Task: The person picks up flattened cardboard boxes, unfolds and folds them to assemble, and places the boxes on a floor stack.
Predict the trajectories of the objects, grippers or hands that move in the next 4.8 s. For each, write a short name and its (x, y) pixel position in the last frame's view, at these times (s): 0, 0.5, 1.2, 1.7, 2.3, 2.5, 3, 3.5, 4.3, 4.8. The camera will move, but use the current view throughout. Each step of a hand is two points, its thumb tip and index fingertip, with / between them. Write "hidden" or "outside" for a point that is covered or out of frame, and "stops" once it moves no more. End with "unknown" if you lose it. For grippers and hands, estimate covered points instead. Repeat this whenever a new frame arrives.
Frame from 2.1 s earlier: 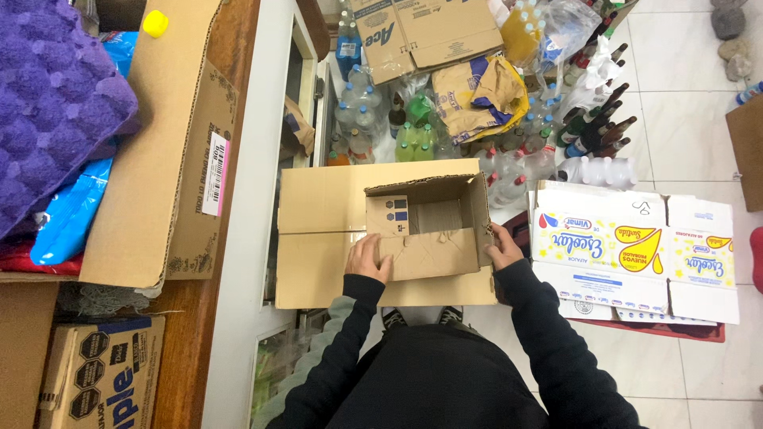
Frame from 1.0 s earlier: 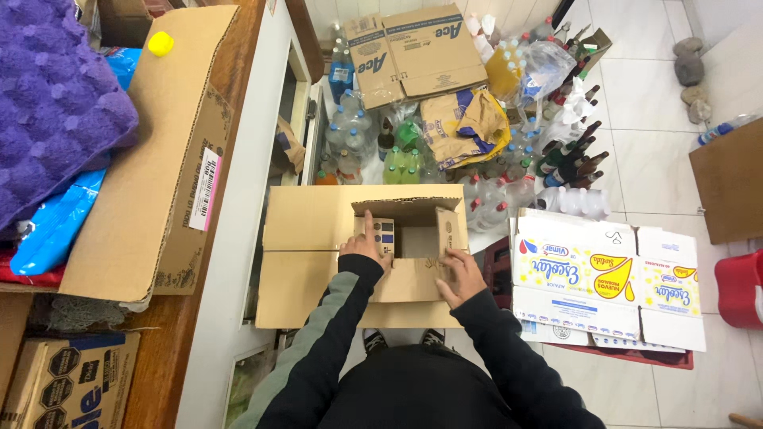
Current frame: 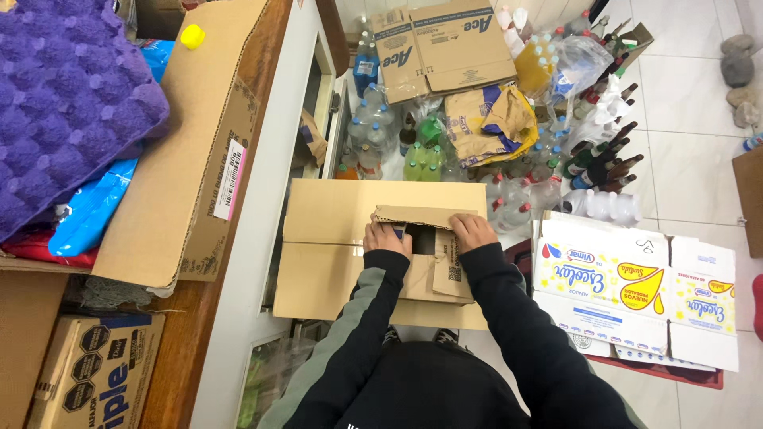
small brown cardboard box with QR code: (423, 251) (423, 255) (422, 258) (428, 265) (427, 306) (420, 350) outside outside outside outside
left hand: (406, 238)/(382, 218) (373, 229)/(364, 216) (392, 255)/(367, 236) (382, 281)/(369, 268) (406, 425)/(366, 384) outside outside outside outside outside
right hand: (457, 226)/(451, 218) (457, 233)/(450, 224) (468, 257)/(480, 242) (474, 274)/(469, 262) (474, 284)/(454, 288) (477, 323)/(456, 336) (445, 420)/(428, 425) outside outside outside/(449, 423)

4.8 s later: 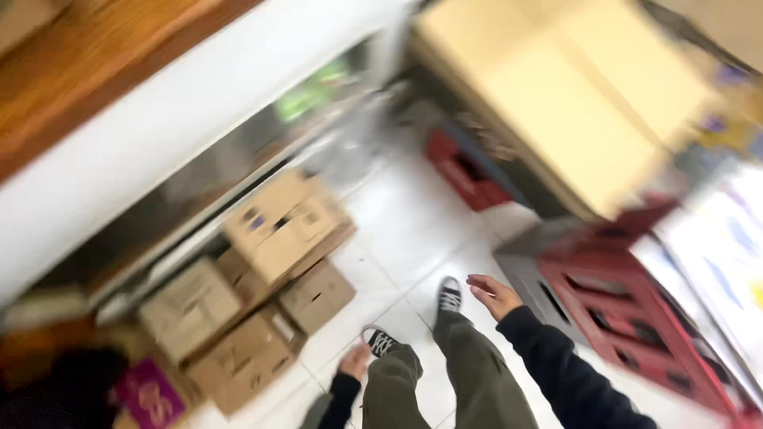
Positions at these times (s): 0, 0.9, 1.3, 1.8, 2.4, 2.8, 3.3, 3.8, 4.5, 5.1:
white and yellow Escolar cardboard box: (715, 268) (734, 303) outside outside outside outside outside outside (680, 79) (656, 35)
left hand: (369, 340)/(368, 336) (648, 273)/(624, 267) (714, 259)/(687, 258) outside/(744, 173) (751, 77)/(705, 69) outside/(736, 42) outside outside (566, 81)/(562, 72) outside
right hand: (473, 287)/(468, 277) (752, 403)/outside outside outside outside outside outside outside outside outside/(759, 51)

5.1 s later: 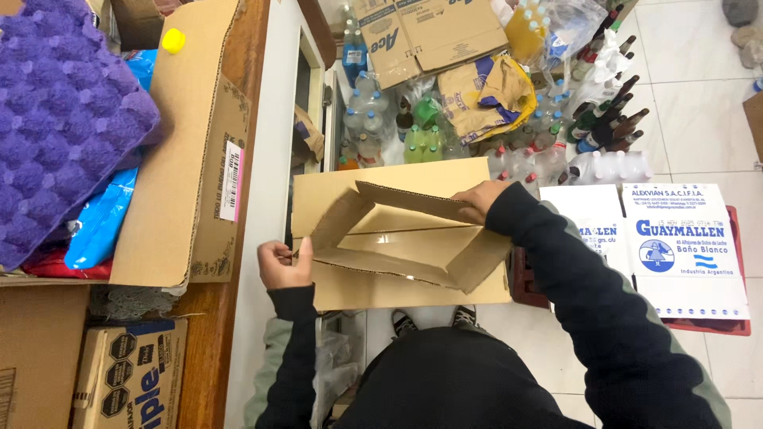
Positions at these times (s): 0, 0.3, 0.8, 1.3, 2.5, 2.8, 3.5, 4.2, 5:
white and yellow Escolar cardboard box: (403, 236) (413, 234) (425, 233) (420, 225) (425, 224) (423, 220) (425, 229) (418, 227) (413, 230)
left hand: (309, 242)/(288, 247) (335, 248)/(327, 247) (353, 256)/(347, 244) (348, 249)/(340, 217) (366, 265)/(359, 261) (377, 276)/(374, 256) (372, 243)/(366, 234) (374, 244)/(369, 205) (389, 221)/(350, 204)
right hand: (462, 206)/(456, 202) (454, 193)/(448, 188) (496, 209)/(491, 188) (498, 207)/(482, 173) (507, 209)/(485, 174) (508, 208)/(486, 173) (505, 214)/(496, 184) (469, 241)/(469, 226) (470, 198)/(469, 197)

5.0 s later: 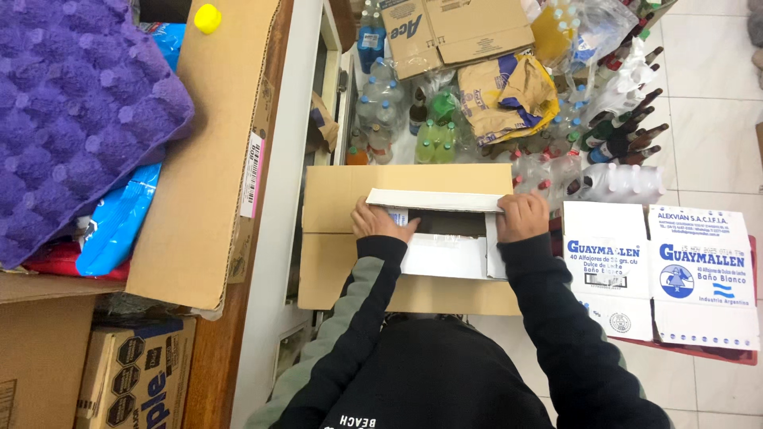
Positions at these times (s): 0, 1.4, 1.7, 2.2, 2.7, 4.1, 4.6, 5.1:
white and yellow Escolar cardboard box: (436, 234) (442, 236) (441, 233) (441, 195) (449, 211) (440, 243) (438, 243) (434, 240)
left hand: (413, 222)/(372, 201) (397, 220)/(396, 202) (386, 228)/(360, 213) (351, 229)/(346, 204) (366, 261)/(355, 216) (387, 276)/(382, 255) (384, 258)/(383, 236) (395, 260)/(389, 218)
right hand: (500, 205)/(499, 204) (485, 227)/(493, 210) (505, 220)/(515, 212) (512, 241)/(521, 204) (522, 233)/(523, 224) (519, 252)/(525, 229) (516, 251)/(520, 230) (482, 265)/(483, 256)

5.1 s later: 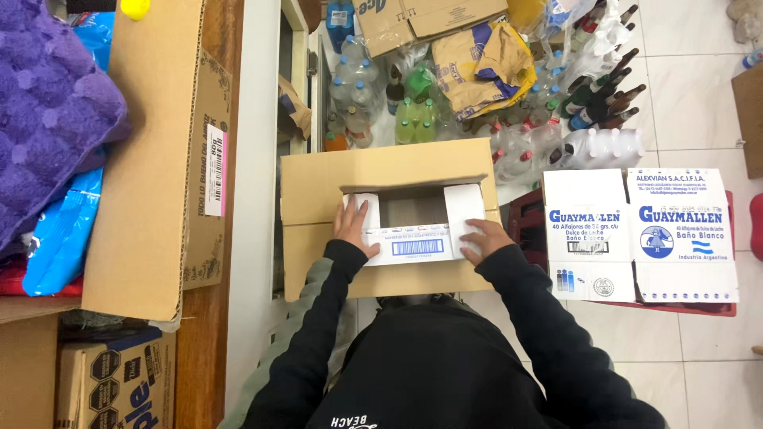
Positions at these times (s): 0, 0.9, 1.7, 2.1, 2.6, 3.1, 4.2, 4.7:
white and yellow Escolar cardboard box: (415, 222) (417, 222) (411, 225) (412, 229) (413, 242) (425, 298) outside outside
left hand: (377, 246)/(367, 203) (385, 215)/(348, 207) (338, 211)/(329, 206) (376, 228)/(353, 206) (363, 263)/(345, 255) (392, 362)/(364, 333) outside outside
right hand: (464, 243)/(464, 234) (450, 204)/(439, 190) (447, 213)/(435, 200) (457, 216)/(458, 196) (482, 235)/(472, 227) (503, 260)/(480, 243) (531, 371)/(521, 361) (416, 420)/(412, 395)

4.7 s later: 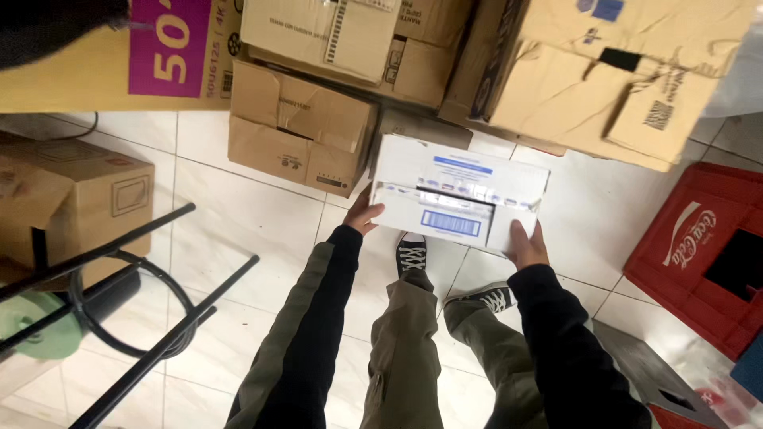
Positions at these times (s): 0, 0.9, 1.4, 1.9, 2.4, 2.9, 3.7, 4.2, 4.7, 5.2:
white and yellow Escolar cardboard box: (459, 193) (431, 158) (438, 172) (438, 172) hidden hidden hidden hidden hidden hidden
left hand: (385, 205)/(371, 181) (382, 190)/(385, 157) (416, 250)/(421, 227) outside/(589, 423) outside outside outside outside outside outside
right hand: (509, 217)/(531, 213) (459, 202)/(490, 171) (449, 272)/(457, 241) outside outside outside outside outside outside outside

